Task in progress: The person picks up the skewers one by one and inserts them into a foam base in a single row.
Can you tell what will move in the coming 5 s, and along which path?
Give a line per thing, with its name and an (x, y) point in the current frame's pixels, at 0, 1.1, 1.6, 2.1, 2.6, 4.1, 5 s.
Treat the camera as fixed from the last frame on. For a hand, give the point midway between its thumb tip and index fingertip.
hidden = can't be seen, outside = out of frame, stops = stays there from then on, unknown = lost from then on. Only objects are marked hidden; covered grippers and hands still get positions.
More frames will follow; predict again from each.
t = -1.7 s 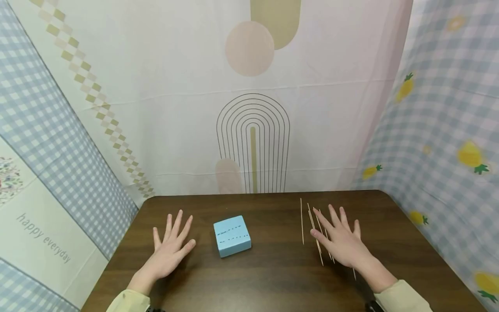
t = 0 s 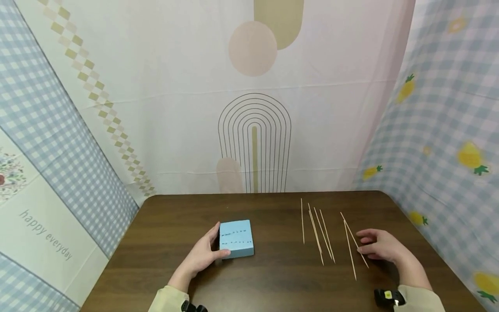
bamboo skewer: (355, 240) (354, 239) (357, 240) (358, 237) (351, 219) (259, 204) (232, 214)
right hand: (359, 241) (358, 240) (359, 239) (360, 237) (351, 222) (256, 215) (230, 225)

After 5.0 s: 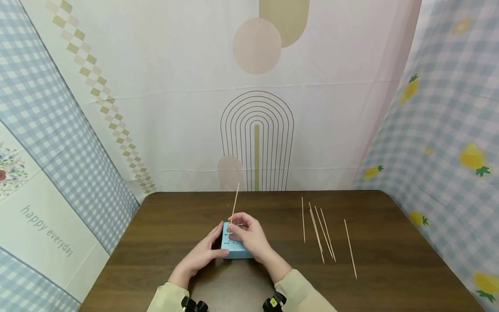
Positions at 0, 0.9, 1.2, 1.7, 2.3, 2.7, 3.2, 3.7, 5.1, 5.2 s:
bamboo skewer: (233, 212) (229, 216) (226, 217) (225, 220) (224, 220) (223, 222) (224, 224) stops
right hand: (231, 223) (228, 226) (226, 228) (225, 231) (224, 233) (225, 234) stops

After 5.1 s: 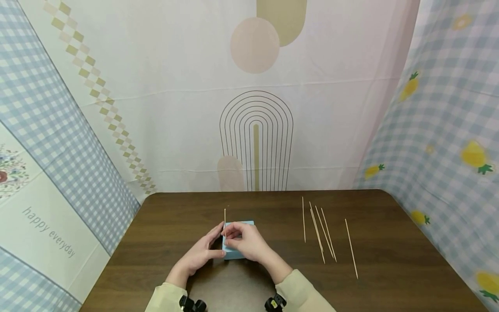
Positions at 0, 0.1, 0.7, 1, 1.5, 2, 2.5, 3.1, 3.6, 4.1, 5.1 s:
right hand: (226, 239) (226, 238) (225, 239) (226, 240) (234, 232) (281, 226) (327, 227) (350, 233) (351, 237) stops

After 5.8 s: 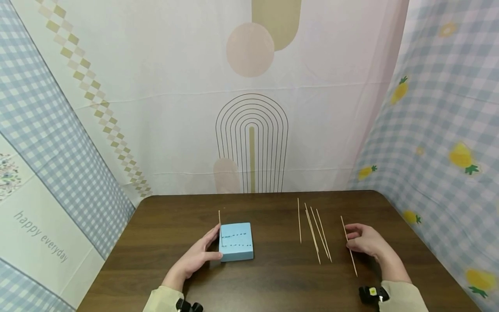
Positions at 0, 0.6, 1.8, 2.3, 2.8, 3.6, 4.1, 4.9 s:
bamboo skewer: (349, 246) (346, 236) (304, 208) (266, 207) (235, 213) (232, 218) (230, 218) (229, 221)
right hand: (348, 235) (344, 224) (303, 204) (265, 206) (232, 223) (229, 229) (227, 231) (225, 232)

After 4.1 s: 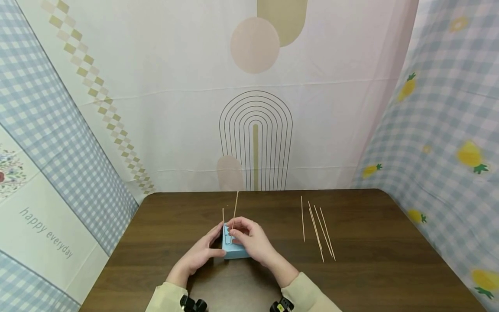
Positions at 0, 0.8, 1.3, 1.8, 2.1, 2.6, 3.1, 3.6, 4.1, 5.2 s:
bamboo skewer: (234, 217) (233, 219) (231, 223) stops
right hand: (230, 229) (229, 230) (230, 234) (230, 237) (230, 237) (229, 238) (229, 238) (228, 238) (229, 238) (235, 239)

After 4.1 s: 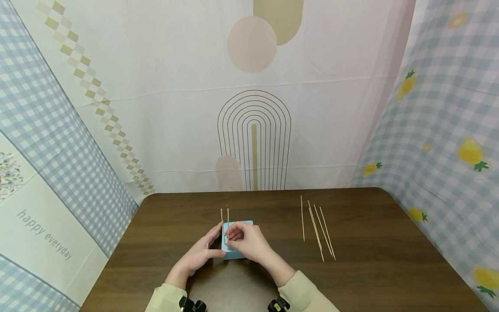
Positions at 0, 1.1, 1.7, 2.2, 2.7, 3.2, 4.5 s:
right hand: (229, 239) (235, 240) (272, 230) (311, 220) (330, 225) stops

